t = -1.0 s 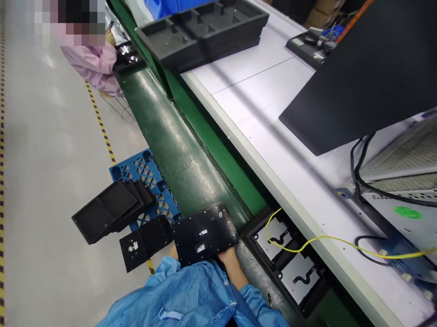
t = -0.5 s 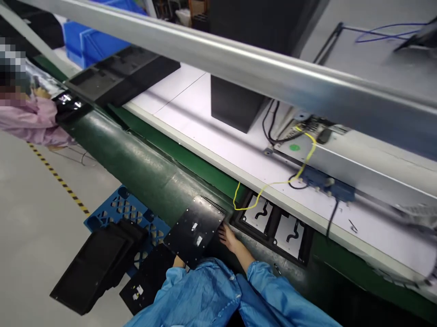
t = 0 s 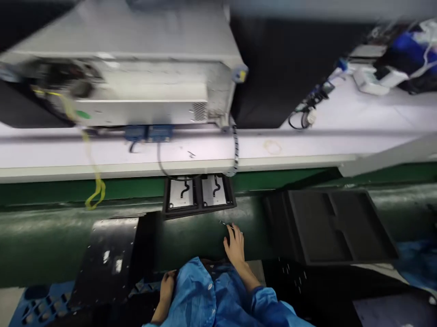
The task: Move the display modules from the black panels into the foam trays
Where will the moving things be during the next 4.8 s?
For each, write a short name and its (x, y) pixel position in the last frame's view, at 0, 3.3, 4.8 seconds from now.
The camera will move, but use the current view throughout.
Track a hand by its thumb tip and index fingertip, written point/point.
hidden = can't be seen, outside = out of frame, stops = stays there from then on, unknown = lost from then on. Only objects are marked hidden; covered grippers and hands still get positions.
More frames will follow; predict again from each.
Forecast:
small dark pry tool: (227, 224) (230, 246) (240, 257)
left hand: (182, 266)/(182, 273) outside unknown
right hand: (224, 237)/(224, 227) (218, 264)/(217, 255) (241, 272)/(236, 270)

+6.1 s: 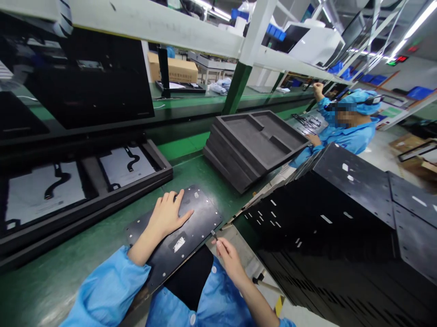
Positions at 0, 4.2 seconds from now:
black panel with white labels: (175, 234) (188, 218)

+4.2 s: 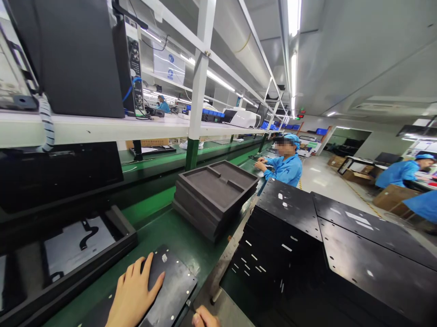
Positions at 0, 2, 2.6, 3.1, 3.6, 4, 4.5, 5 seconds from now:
black panel with white labels: (152, 295) (149, 295) (143, 297) (137, 301) (133, 307) (129, 312) (120, 310) (119, 314)
small dark pry tool: hidden hidden hidden (192, 302) (192, 300) (192, 298) (190, 287) hidden
left hand: (159, 270)/(151, 254) (159, 269)/(151, 254) (164, 313)/(168, 280) outside/(174, 290) outside/(171, 278) (138, 282)/(156, 254) (127, 251)/(136, 238) (129, 249)/(136, 239)

